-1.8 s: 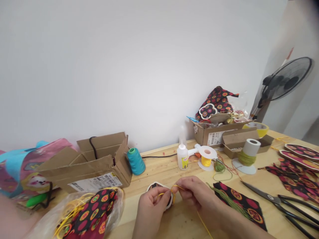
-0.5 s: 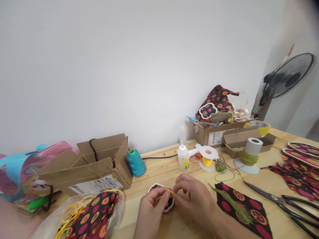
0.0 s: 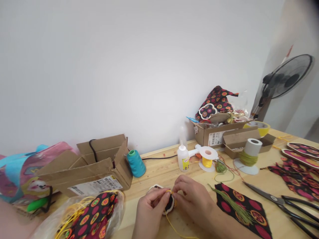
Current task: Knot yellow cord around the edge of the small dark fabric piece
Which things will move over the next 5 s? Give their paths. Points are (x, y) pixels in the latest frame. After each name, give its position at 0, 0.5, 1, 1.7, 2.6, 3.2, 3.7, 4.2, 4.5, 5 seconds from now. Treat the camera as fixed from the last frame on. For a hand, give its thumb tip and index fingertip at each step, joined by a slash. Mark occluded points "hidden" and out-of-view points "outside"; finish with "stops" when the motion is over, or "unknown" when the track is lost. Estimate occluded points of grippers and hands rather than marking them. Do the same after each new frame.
yellow cord: (170, 193) (171, 193) (172, 193) (171, 195) (171, 195) (174, 198) (174, 200) (165, 196) (168, 194) (172, 195)
small dark fabric piece with white trim: (163, 200) (164, 200) (165, 203) (165, 203) (165, 204) (166, 206) (166, 207) (157, 203) (158, 201) (162, 207)
left hand: (171, 193)/(173, 191) (171, 192)/(174, 192) (171, 191)/(167, 183) (171, 192)/(160, 173) (170, 193)/(162, 176) (173, 192)/(166, 179) (170, 193)/(168, 183) (163, 187)/(159, 178) (166, 188)/(162, 178) (169, 190)/(165, 180)
right hand: (175, 193)/(174, 197) (176, 191)/(174, 197) (176, 190)/(172, 197) (178, 194)/(172, 200) (176, 193)/(173, 193) (180, 196)/(178, 200) (184, 208)/(182, 208) (225, 151)/(229, 180) (169, 209)/(170, 190) (172, 195)/(172, 200)

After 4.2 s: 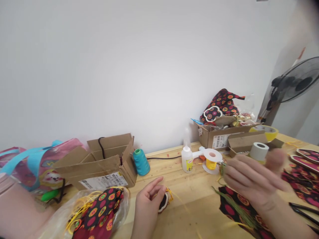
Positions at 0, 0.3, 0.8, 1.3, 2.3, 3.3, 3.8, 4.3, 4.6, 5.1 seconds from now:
yellow cord: (170, 194) (172, 193) (176, 194) (177, 195) (176, 193) (178, 195) stops
small dark fabric piece with white trim: (161, 200) (163, 199) (166, 204) (167, 209) stops
left hand: (168, 186)/(163, 177) (170, 187)/(166, 178) (173, 189)/(169, 179) (181, 197)/(180, 197) (178, 194)/(177, 197) (176, 192)/(179, 200) (179, 196)/(179, 193) (181, 197)/(182, 198) (179, 194)/(181, 200) (179, 193)/(181, 196)
right hand: (230, 153)/(234, 182) (172, 207)/(174, 189) (176, 194)/(176, 199) (180, 197)/(179, 206) (183, 186)/(180, 190) (182, 189)/(184, 200) (181, 190)/(180, 200) (182, 188)/(181, 196) (180, 189)/(180, 198) (181, 187)/(181, 195)

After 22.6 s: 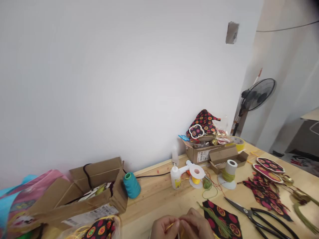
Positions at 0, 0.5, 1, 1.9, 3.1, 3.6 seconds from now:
yellow cord: (177, 227) (174, 224) (171, 222) (176, 220) (177, 215) (176, 215)
small dark fabric piece with white trim: hidden hidden hidden outside (166, 234) (168, 234)

